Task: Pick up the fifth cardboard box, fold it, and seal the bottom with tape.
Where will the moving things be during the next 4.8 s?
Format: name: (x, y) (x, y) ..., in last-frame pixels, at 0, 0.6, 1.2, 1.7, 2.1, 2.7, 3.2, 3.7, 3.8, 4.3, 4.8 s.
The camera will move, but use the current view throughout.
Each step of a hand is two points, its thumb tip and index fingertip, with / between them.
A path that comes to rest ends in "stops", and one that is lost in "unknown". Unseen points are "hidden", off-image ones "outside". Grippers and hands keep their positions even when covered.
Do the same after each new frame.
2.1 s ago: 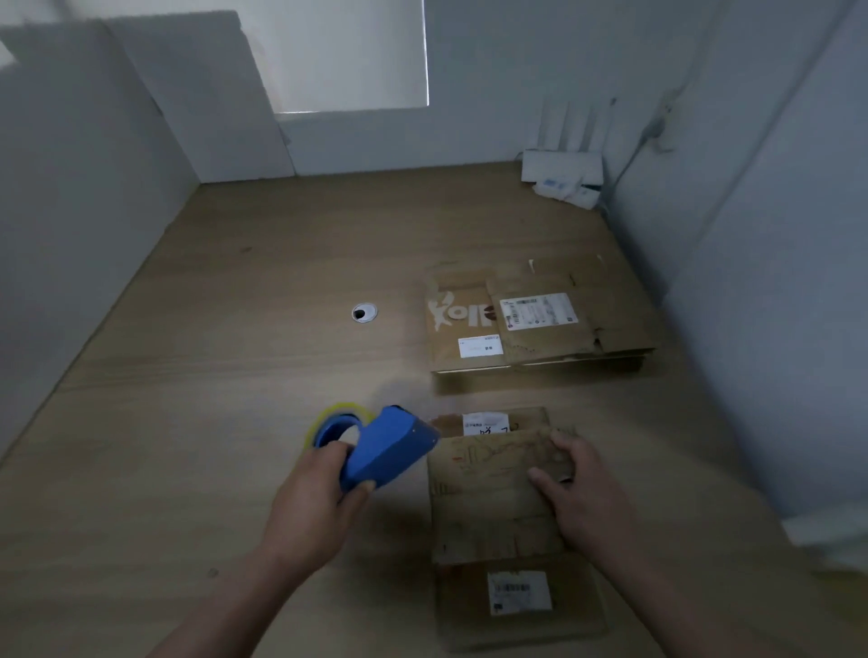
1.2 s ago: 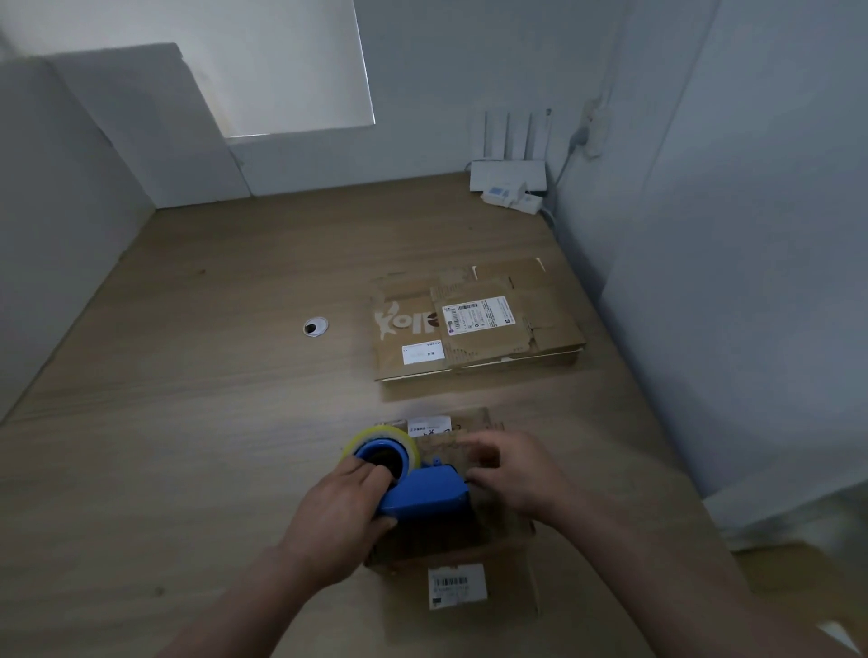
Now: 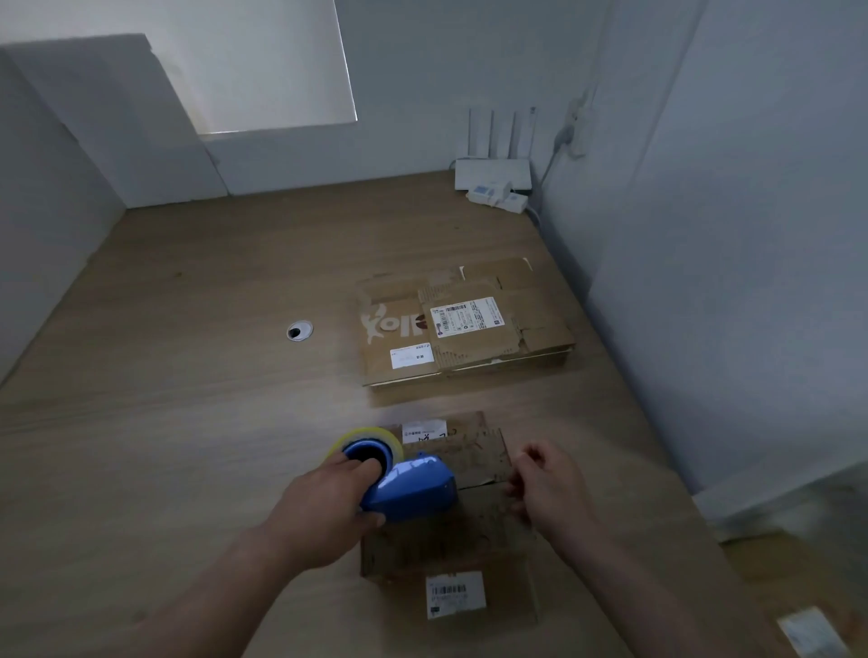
blue tape dispenser with tape roll: (393, 479) (420, 486) (421, 489) (421, 489) (410, 495) (262, 571) (233, 598) (280, 586) (291, 588) (262, 539) (242, 548)
small brown cardboard box: (445, 522) (448, 525) (443, 527) (443, 528) (438, 542) (433, 542) (437, 544) (434, 542) (433, 543) (430, 537) (440, 543)
left hand: (391, 506)/(386, 482) (410, 493)/(407, 472) (419, 495)/(411, 475) (420, 492)/(411, 474) (411, 494)/(403, 481) (246, 572)/(250, 575) (226, 596)/(220, 600) (294, 567)/(271, 567) (306, 567)/(280, 567) (262, 535)/(242, 543) (237, 544)/(218, 557)
right hand: (516, 454)/(510, 465) (529, 462)/(523, 463) (521, 473)/(526, 455) (530, 475)/(541, 461) (500, 460)/(492, 494) (489, 460)/(488, 482) (488, 460)/(491, 482) (488, 459)/(487, 480) (488, 460)/(485, 474) (481, 482)/(491, 438) (357, 511)/(364, 476)

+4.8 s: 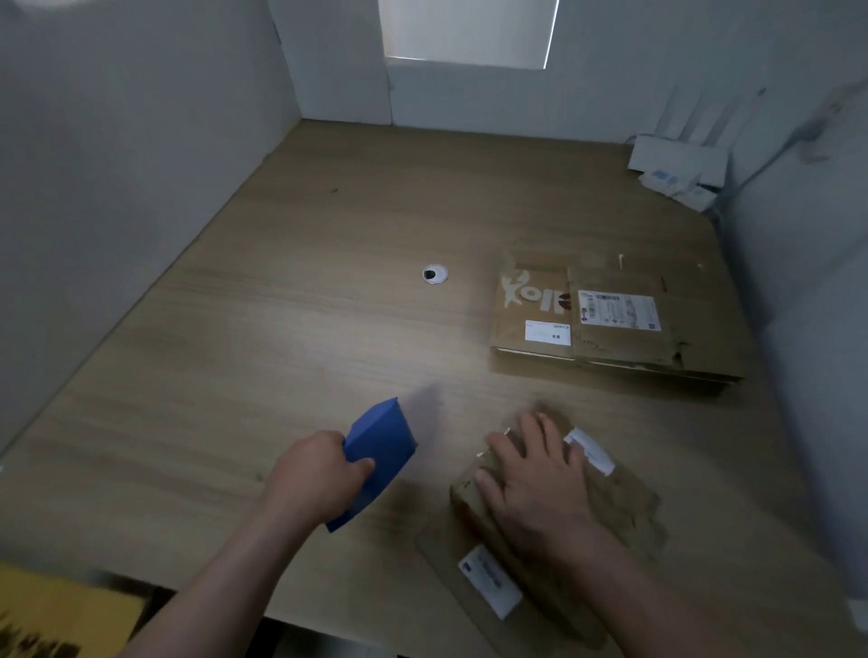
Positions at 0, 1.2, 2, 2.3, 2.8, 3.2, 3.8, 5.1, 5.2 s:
blue tape dispenser with tape roll: (369, 459) (463, 453) (512, 445) (484, 431) (485, 431) (447, 408) (439, 414) (392, 418) (397, 421)
small brown cardboard box: (545, 529) (518, 546) stops
left hand: (367, 453)/(348, 458) (438, 468)/(423, 454) (499, 444)/(479, 443) (479, 422)/(463, 426) (478, 423)/(464, 430) (443, 401)/(418, 404) (437, 403)/(427, 411) (391, 416)/(381, 414) (396, 416)/(388, 413)
right hand: (479, 467)/(486, 436) (537, 459)/(516, 427) (575, 453)/(556, 404) (579, 447)/(553, 430) (547, 437)/(548, 437) (611, 437)/(616, 438) (588, 444)/(584, 445) (553, 435)/(565, 414) (553, 435)/(565, 414)

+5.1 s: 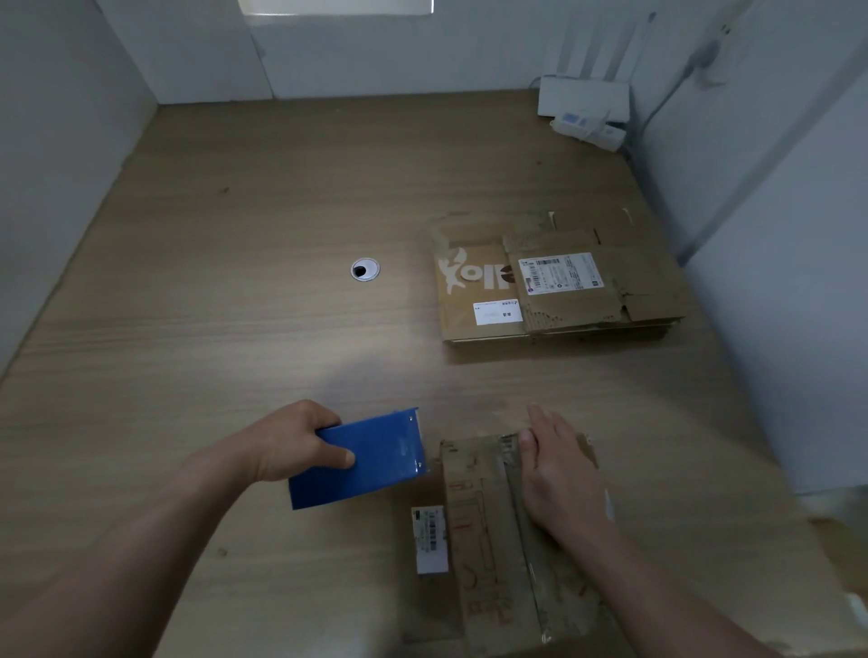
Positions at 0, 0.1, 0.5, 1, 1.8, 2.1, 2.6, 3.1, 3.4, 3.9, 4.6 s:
blue tape dispenser with tape roll: (357, 459) (363, 458) (380, 460) (312, 457) (305, 476) (305, 476) (305, 476) (305, 476) (305, 476) (305, 476) (310, 468)
small brown cardboard box: (509, 543) (510, 543) (512, 542) (511, 537) (521, 543) (522, 535) (520, 532) (533, 494) (511, 510) (502, 499) (503, 504)
left hand: (355, 459)/(342, 458) (361, 455)/(350, 453) (387, 448)/(365, 446) (327, 487)/(301, 487) (501, 434)/(487, 443) (489, 418)/(474, 449) (464, 428)/(426, 417) (506, 509)/(481, 433) (478, 497)/(439, 439) (472, 490)/(434, 423) (337, 501)/(295, 480)
right hand: (527, 428)/(534, 399) (527, 428)/(534, 399) (526, 427)/(533, 399) (525, 429)/(530, 405) (526, 429)/(520, 425) (519, 421)/(516, 424) (555, 418)/(569, 454) (616, 467)/(615, 445) (564, 555)/(608, 489) (522, 542)/(567, 465) (499, 502)/(504, 435)

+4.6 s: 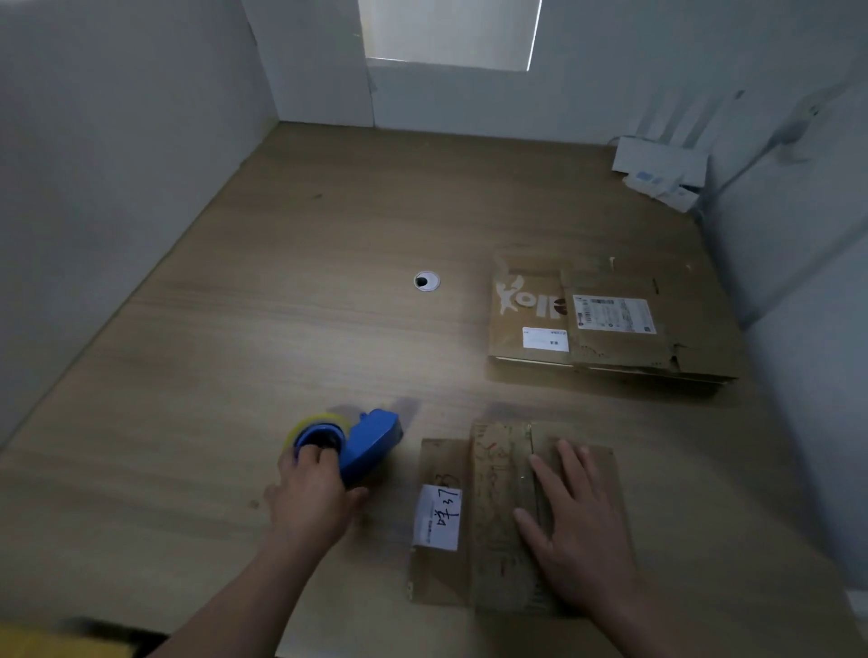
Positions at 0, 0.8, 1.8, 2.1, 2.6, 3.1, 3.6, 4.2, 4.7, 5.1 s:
blue tape dispenser with tape roll: (346, 445) (438, 393) (486, 404) (442, 399) (424, 403) (426, 408) (407, 408) (388, 423) (419, 428) (315, 427)
left hand: (365, 479)/(331, 451) (420, 429)/(414, 410) (486, 403)/(445, 400) (442, 387)/(398, 397) (425, 386)/(397, 396) (427, 390)/(408, 403) (404, 395)/(377, 410) (399, 404)/(371, 412) (427, 410)/(402, 408) (316, 463)/(300, 453)
right hand: (521, 508)/(534, 450) (542, 438)/(534, 375) (594, 397)/(591, 407) (611, 402)/(609, 412) (587, 418)/(584, 430) (602, 413)/(624, 402) (556, 423)/(557, 406) stops

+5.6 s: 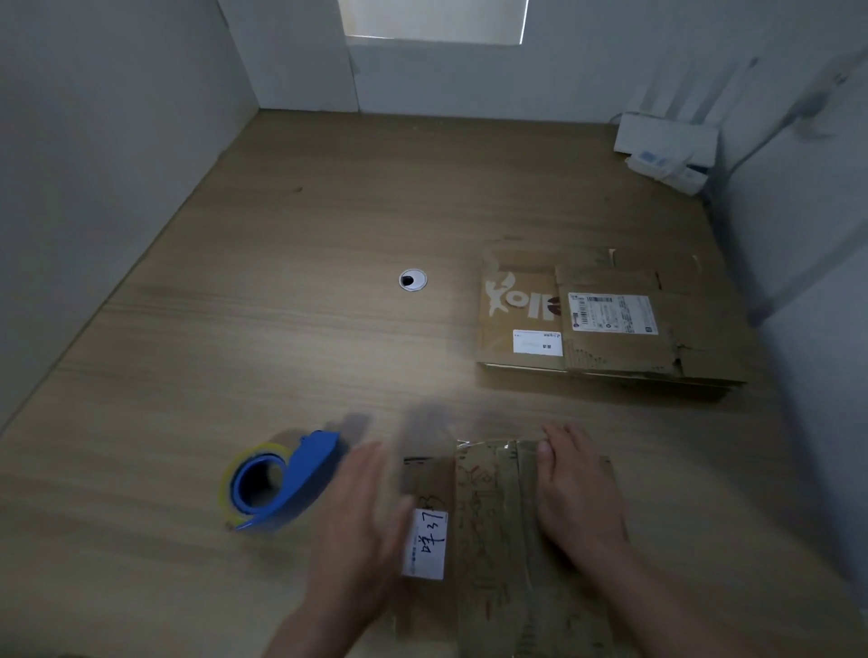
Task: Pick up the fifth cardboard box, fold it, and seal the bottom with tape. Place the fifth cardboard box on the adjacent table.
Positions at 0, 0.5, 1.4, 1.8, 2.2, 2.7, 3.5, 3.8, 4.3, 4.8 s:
small brown cardboard box: (519, 549) (518, 544) (521, 551) (515, 543) (511, 543) (514, 543) (555, 525) (547, 590) (507, 619) (484, 632)
left hand: (410, 499)/(380, 440) (489, 471)/(448, 428) (479, 418)/(479, 455) (498, 477)/(451, 427) (495, 492)/(455, 436) (493, 550)/(454, 489) (454, 539)/(474, 539) (455, 577)/(480, 548) (437, 628)/(426, 561) outside/(368, 574)
right hand: (546, 441)/(547, 422) (545, 439)/(535, 438) (536, 439)/(537, 449) (556, 429)/(554, 418) (552, 523)/(584, 476) (560, 577)/(580, 520) (726, 505)/(641, 542) (684, 565)/(617, 535) (628, 653)/(587, 641) (603, 624)/(588, 611)

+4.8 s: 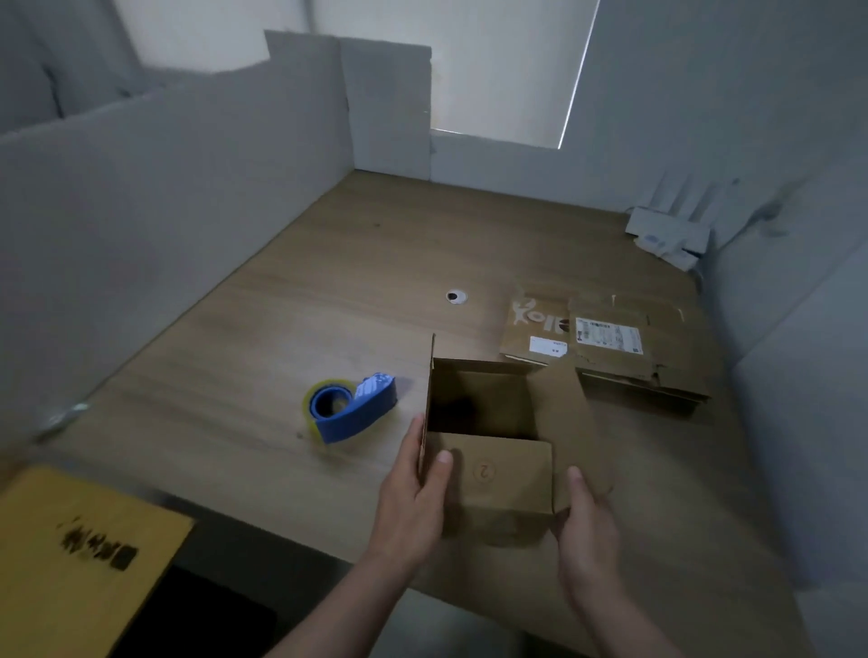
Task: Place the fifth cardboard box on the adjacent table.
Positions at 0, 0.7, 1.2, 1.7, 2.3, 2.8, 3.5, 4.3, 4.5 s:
small brown cardboard box: (495, 448) (278, 602) outside hidden hidden hidden hidden hidden hidden
left hand: (451, 450)/(428, 410) outside/(118, 604) outside unknown
right hand: (569, 465)/(561, 467) (362, 560)/(334, 482) outside unknown

